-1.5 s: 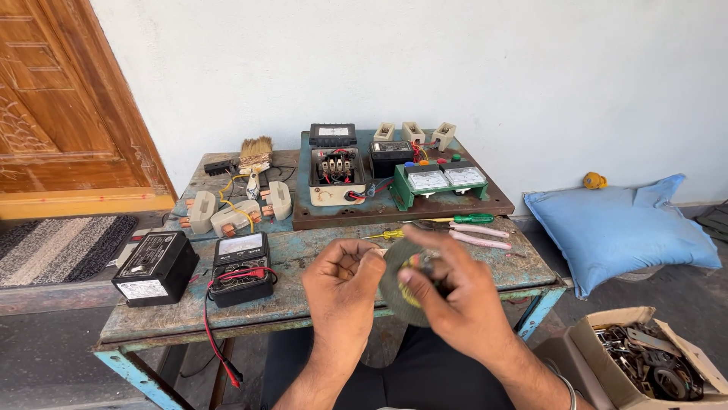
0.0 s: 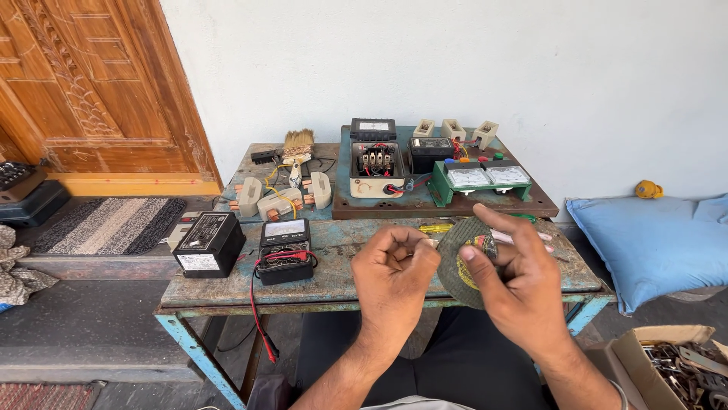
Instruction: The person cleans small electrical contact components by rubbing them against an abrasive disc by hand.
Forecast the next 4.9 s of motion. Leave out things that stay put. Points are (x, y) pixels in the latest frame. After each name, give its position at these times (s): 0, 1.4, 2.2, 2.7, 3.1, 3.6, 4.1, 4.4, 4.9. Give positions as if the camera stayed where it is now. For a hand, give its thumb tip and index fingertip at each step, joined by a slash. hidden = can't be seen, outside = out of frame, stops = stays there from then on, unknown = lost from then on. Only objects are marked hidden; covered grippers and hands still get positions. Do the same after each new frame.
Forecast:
green abrasive disc with yellow label: (473, 262) (482, 268) (481, 258) (485, 249) (487, 250) (476, 267) (481, 255) (475, 259) (476, 265)
left hand: (429, 246)/(428, 246) (439, 260)/(442, 255) (437, 240)/(444, 235) (438, 238)/(446, 235) (443, 242)/(449, 237) (436, 240)/(442, 235) stops
right hand: (466, 254)/(479, 209) (473, 263)/(471, 216) (475, 255)/(480, 208) (476, 245)/(485, 200) (482, 240)/(494, 199) (465, 264)/(468, 217) (472, 250)/(481, 205) (466, 254)/(473, 207) (465, 258)/(467, 211)

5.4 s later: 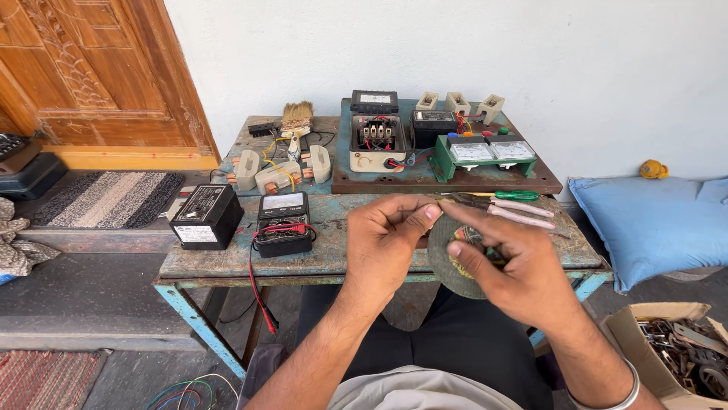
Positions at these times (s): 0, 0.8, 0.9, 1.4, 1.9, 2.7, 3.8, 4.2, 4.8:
green abrasive disc with yellow label: (465, 252) (507, 206) (507, 207) (492, 212) (482, 214) (497, 215) (495, 209) (500, 210) (491, 221)
small metal electrical contact: (436, 222) (438, 220) (441, 220) (444, 219) (446, 216) (450, 212) (464, 241) (460, 227) (447, 218)
left hand: (433, 207)/(441, 203) (437, 210)/(442, 205) (438, 211)/(442, 204) (439, 219)/(451, 204) (439, 225)/(440, 187) (440, 215)/(448, 200) (460, 236)/(464, 228) (458, 232)/(462, 221) (443, 221)/(448, 209)
right hand: (452, 250)/(448, 204) (506, 188)/(524, 145) (511, 198)/(536, 154) (494, 204)/(497, 170) (482, 206)/(494, 173) (500, 202)/(515, 171) (493, 197)/(511, 158) (496, 198)/(518, 160) (484, 211)/(502, 171)

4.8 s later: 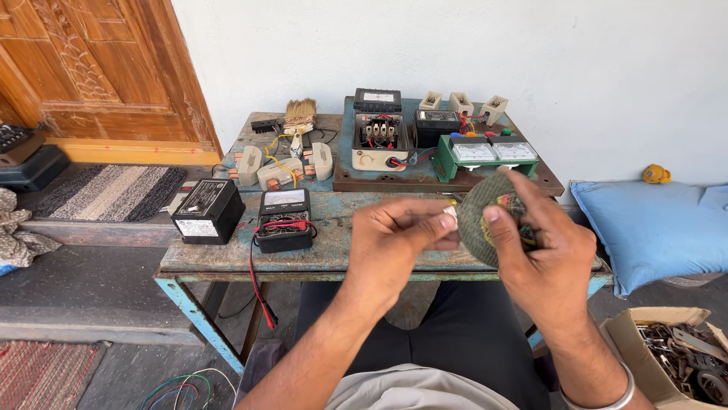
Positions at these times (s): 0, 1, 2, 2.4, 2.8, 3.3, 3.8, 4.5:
green abrasive disc with yellow label: (495, 220) (506, 210) (520, 217) (487, 218) (484, 218) (476, 226) (486, 214) (484, 220)
small metal electrical contact: (450, 216) (469, 238) (448, 212) (441, 203) stops
left hand: (447, 219)/(452, 207) (465, 237)/(470, 230) (440, 215)/(445, 205) (434, 208)/(437, 199) (431, 205)/(433, 195) (427, 206)/(429, 195) (429, 209)/(431, 198) (434, 207)/(434, 196)
right hand: (488, 210)/(507, 170) (500, 198)/(515, 162) (522, 202)/(532, 169) (490, 213)/(504, 175) (483, 213)/(498, 173) (472, 220)/(486, 180) (487, 206)/(502, 169) (484, 214)/(498, 175)

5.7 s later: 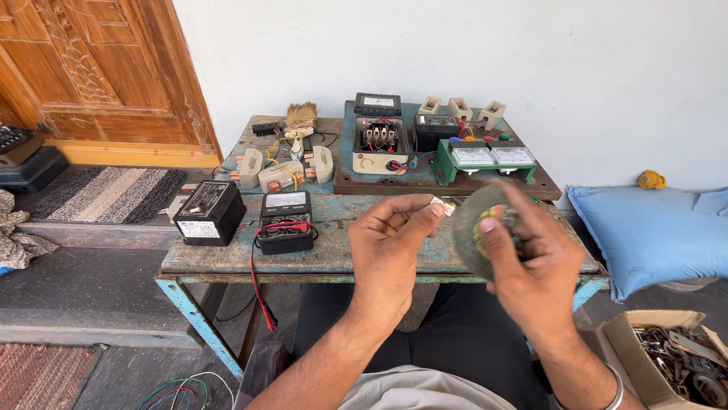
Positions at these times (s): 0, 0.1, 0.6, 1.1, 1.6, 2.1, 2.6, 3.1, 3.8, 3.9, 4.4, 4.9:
green abrasive disc with yellow label: (488, 231) (503, 225) (472, 242) (493, 229) (505, 224) (507, 224) (506, 226) (481, 237) (475, 238) (475, 238) (476, 239) (484, 239)
small metal electrical contact: (441, 206) (443, 208) (455, 211) (451, 210) (457, 222) (464, 222) (461, 210) (451, 203) stops
left hand: (435, 212)/(436, 202) (437, 215)/(436, 205) (447, 217)/(455, 204) (445, 213)/(453, 207) (457, 229)/(468, 214) (458, 229)/(471, 213) (457, 223)/(458, 204) (441, 214)/(451, 202) (437, 214)/(447, 201) (437, 214)/(447, 202) (441, 213)/(447, 202) (432, 214)/(441, 203)
right hand: (486, 226)/(499, 185) (506, 215)/(519, 178) (468, 237)/(477, 194) (493, 223)/(508, 184) (506, 215)/(523, 176) (510, 214)/(526, 177) (510, 214)/(542, 174) (481, 232)/(507, 185) (474, 232)/(495, 186) (473, 231)/(493, 184) (477, 232)/(490, 186) (488, 231)/(506, 186)

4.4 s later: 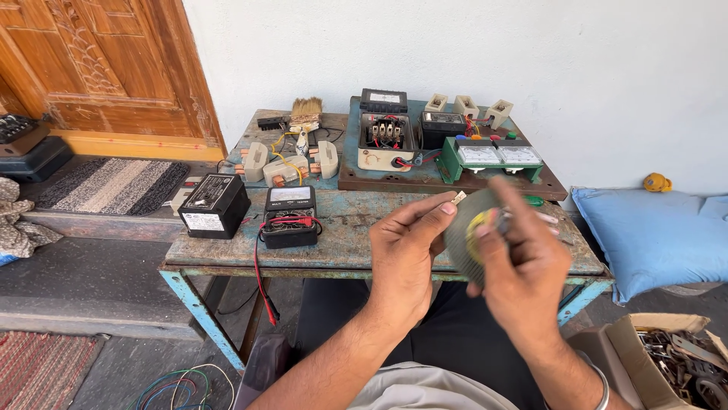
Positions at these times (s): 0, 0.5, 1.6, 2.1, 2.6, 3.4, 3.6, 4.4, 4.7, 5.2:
green abrasive disc with yellow label: (482, 235) (491, 235) (484, 238) (483, 239) (484, 238) (519, 221) (518, 219) (519, 217) (528, 211) (530, 214)
small metal electrical contact: (457, 199) (455, 198) (461, 202) (459, 201) (459, 201) (467, 214) (470, 219) (473, 222) (481, 224) (484, 231)
left hand: (448, 209)/(453, 198) (439, 209)/(448, 198) (446, 212)/(454, 202) (445, 212)/(453, 202) (449, 208)/(456, 198) (454, 216)/(464, 205) (457, 221)/(468, 211) (461, 223)/(472, 215) (469, 228)/(480, 219) (472, 230)/(486, 220)
right hand: (484, 228)/(498, 182) (495, 227)/(515, 182) (487, 232)/(500, 183) (485, 234)/(502, 186) (485, 232)/(502, 185) (523, 213)/(545, 170) (521, 212)/(540, 170) (520, 211)/(536, 169) (531, 204)/(553, 162) (531, 207)/(551, 164)

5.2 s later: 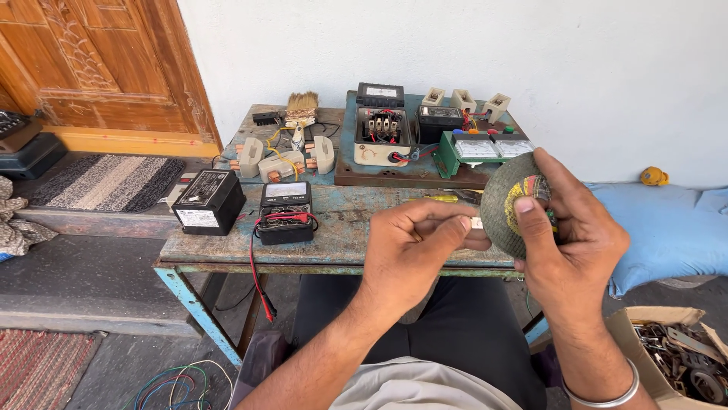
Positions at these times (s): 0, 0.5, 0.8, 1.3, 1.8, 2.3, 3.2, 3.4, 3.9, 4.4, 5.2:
green abrasive disc with yellow label: (521, 205) (520, 206) (522, 203) (531, 200) (551, 204) (524, 213) (509, 215) (502, 216) (496, 217) (503, 212) (501, 211)
small metal electrical contact: (475, 223) (474, 221) (477, 226) (485, 229) (482, 228) (481, 231) (466, 206) (459, 206) (453, 204) stops
left hand: (463, 222)/(477, 212) (460, 221)/(474, 211) (464, 223)/(477, 214) (473, 229)/(486, 221) (464, 229)/(470, 210) (467, 229)/(476, 217) (460, 217)/(462, 198) (452, 209)/(458, 195) (446, 206)/(452, 192) (449, 199)/(455, 186) (447, 201)/(451, 186)
right hand: (523, 198)/(542, 154) (522, 201)/(536, 158) (525, 196)/(550, 155) (539, 195)/(570, 156) (554, 194)/(569, 148) (527, 208)/(537, 165) (513, 210)/(535, 163) (503, 212)/(524, 167) (497, 212)/(512, 169) (505, 206)/(526, 163) (504, 206)/(521, 164)

